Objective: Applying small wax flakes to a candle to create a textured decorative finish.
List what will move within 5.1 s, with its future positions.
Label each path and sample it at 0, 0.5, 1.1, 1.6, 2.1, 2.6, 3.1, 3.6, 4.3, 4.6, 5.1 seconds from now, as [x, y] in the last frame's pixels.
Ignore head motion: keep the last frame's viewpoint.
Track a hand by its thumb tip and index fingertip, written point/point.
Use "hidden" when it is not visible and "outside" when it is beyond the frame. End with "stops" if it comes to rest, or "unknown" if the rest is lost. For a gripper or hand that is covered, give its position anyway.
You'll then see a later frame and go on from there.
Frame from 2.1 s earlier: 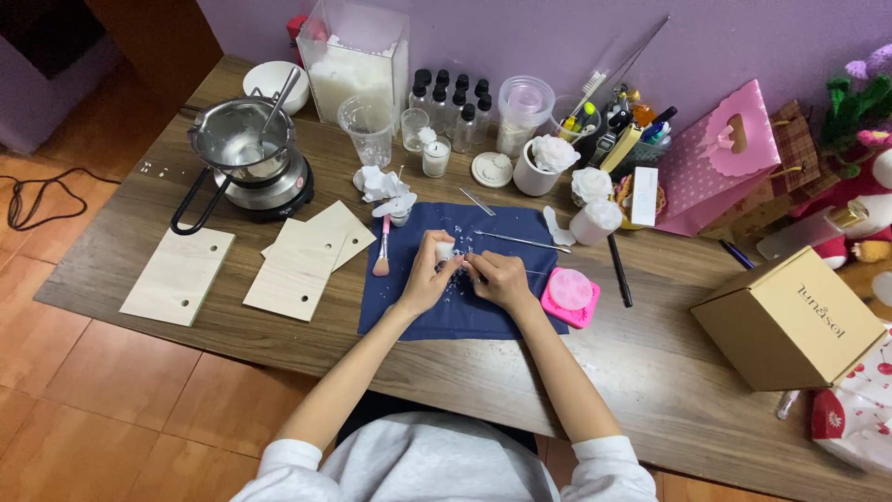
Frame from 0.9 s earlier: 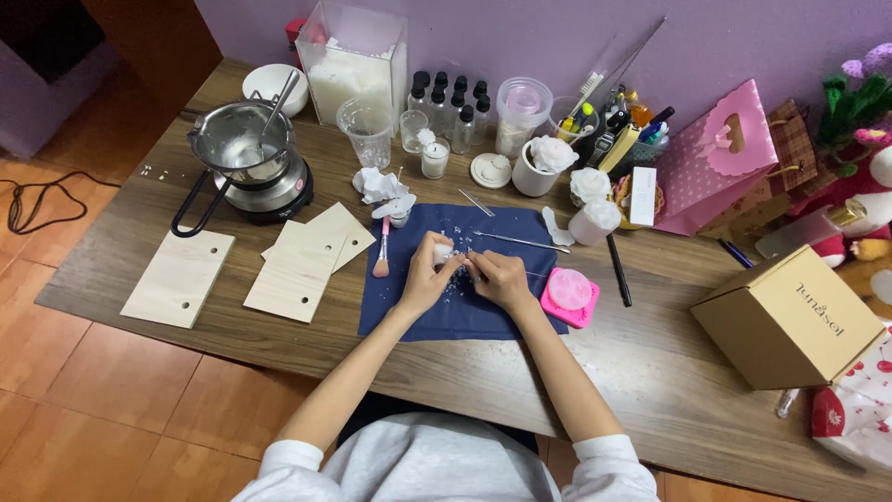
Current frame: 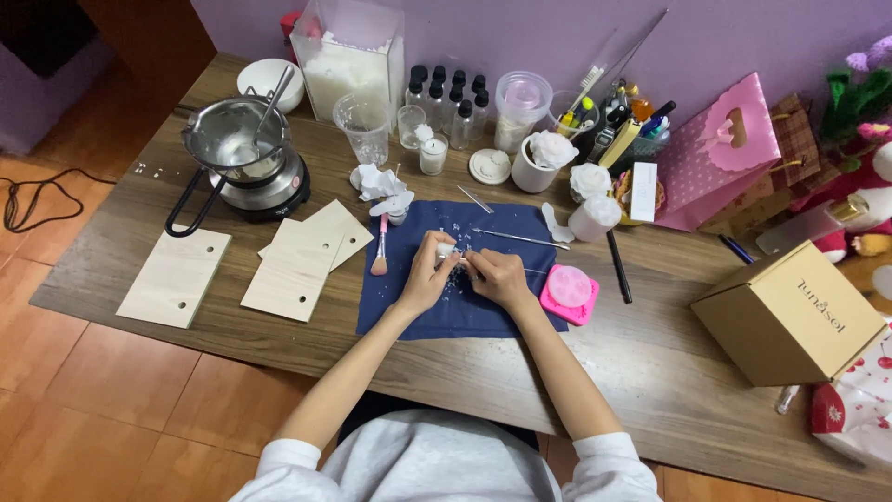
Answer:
right hand: [466, 258]/[468, 262] [467, 259]/[468, 262] [467, 257]/[471, 264] [468, 256]/[471, 262] [468, 257]/[469, 261] [470, 255]/[471, 256] [471, 253]/[470, 256] [474, 250]/[468, 243] [470, 254]/[466, 249] [468, 256]/[462, 244] [471, 258]/[463, 254]

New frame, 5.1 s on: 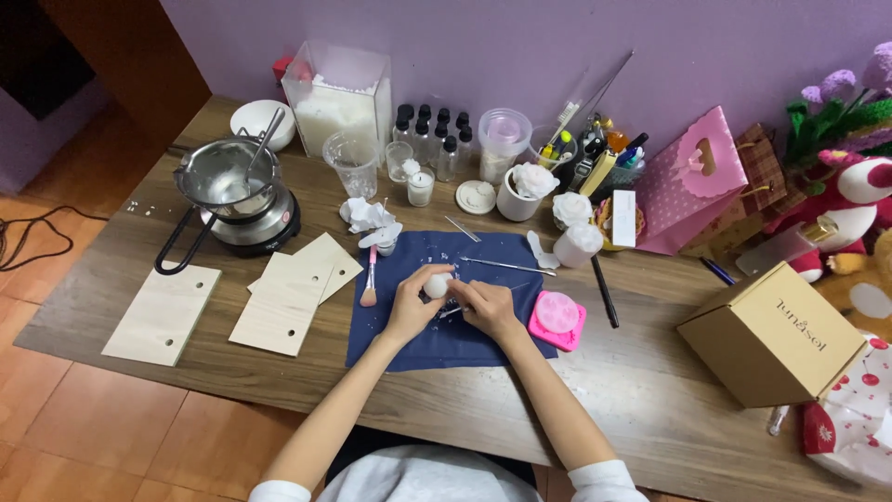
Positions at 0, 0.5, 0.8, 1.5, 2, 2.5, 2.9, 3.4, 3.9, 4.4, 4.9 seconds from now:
left hand: [449, 294]/[454, 268] [446, 295]/[452, 266] [442, 286]/[447, 260] [440, 284]/[427, 266] [453, 293]/[434, 268] [452, 290]/[432, 274] stops
right hand: [459, 286]/[450, 283] [454, 290]/[451, 288] [457, 290]/[455, 289] [449, 290]/[461, 279] [454, 287]/[457, 290] [454, 293]/[461, 304] stops

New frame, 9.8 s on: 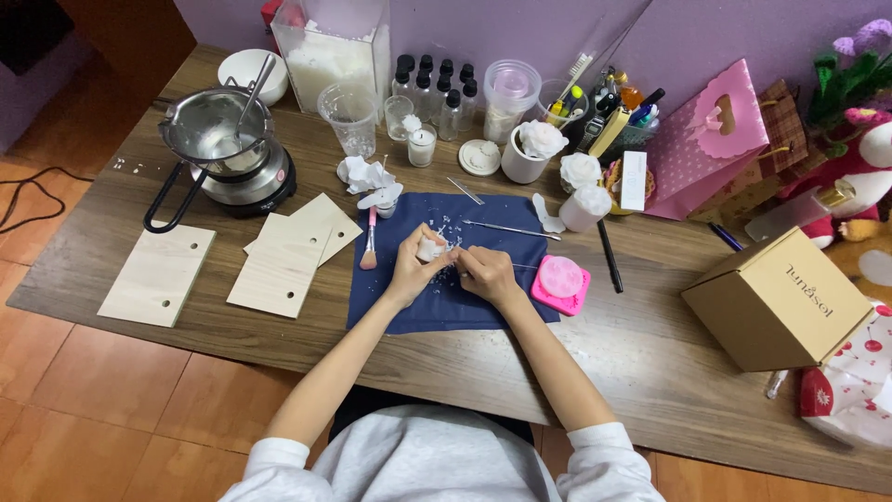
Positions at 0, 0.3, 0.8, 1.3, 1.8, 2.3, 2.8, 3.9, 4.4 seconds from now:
left hand: [458, 253]/[442, 246] [459, 253]/[441, 249] [443, 244]/[433, 225] [423, 225]/[432, 228] [447, 247]/[433, 219] [427, 225]/[437, 222] [457, 255]/[437, 217] [452, 248]/[433, 222] [452, 247]/[439, 214]
right hand: [460, 252]/[467, 270] [460, 251]/[466, 268] [459, 251]/[459, 258] [447, 257]/[474, 266] [443, 265]/[475, 266] [457, 247]/[461, 251] [459, 251]/[451, 250] [457, 251]/[455, 257] [458, 251]/[459, 260]

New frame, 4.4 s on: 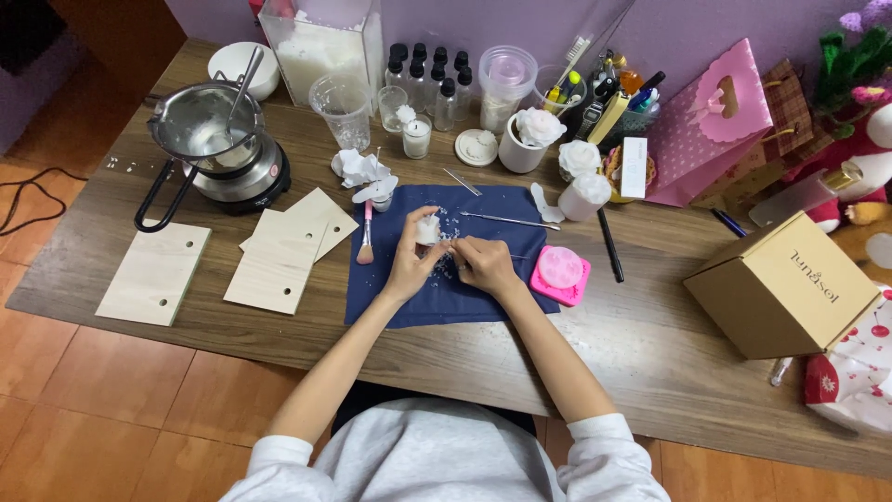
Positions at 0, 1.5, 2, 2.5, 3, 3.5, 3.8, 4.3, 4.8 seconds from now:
left hand: [448, 240]/[435, 208] [443, 240]/[436, 209] [453, 243]/[434, 217] [452, 243]/[436, 227] [450, 240]/[438, 232] [447, 237]/[435, 229] [448, 240]/[437, 231] [449, 240]/[439, 236] [450, 241]/[434, 230]

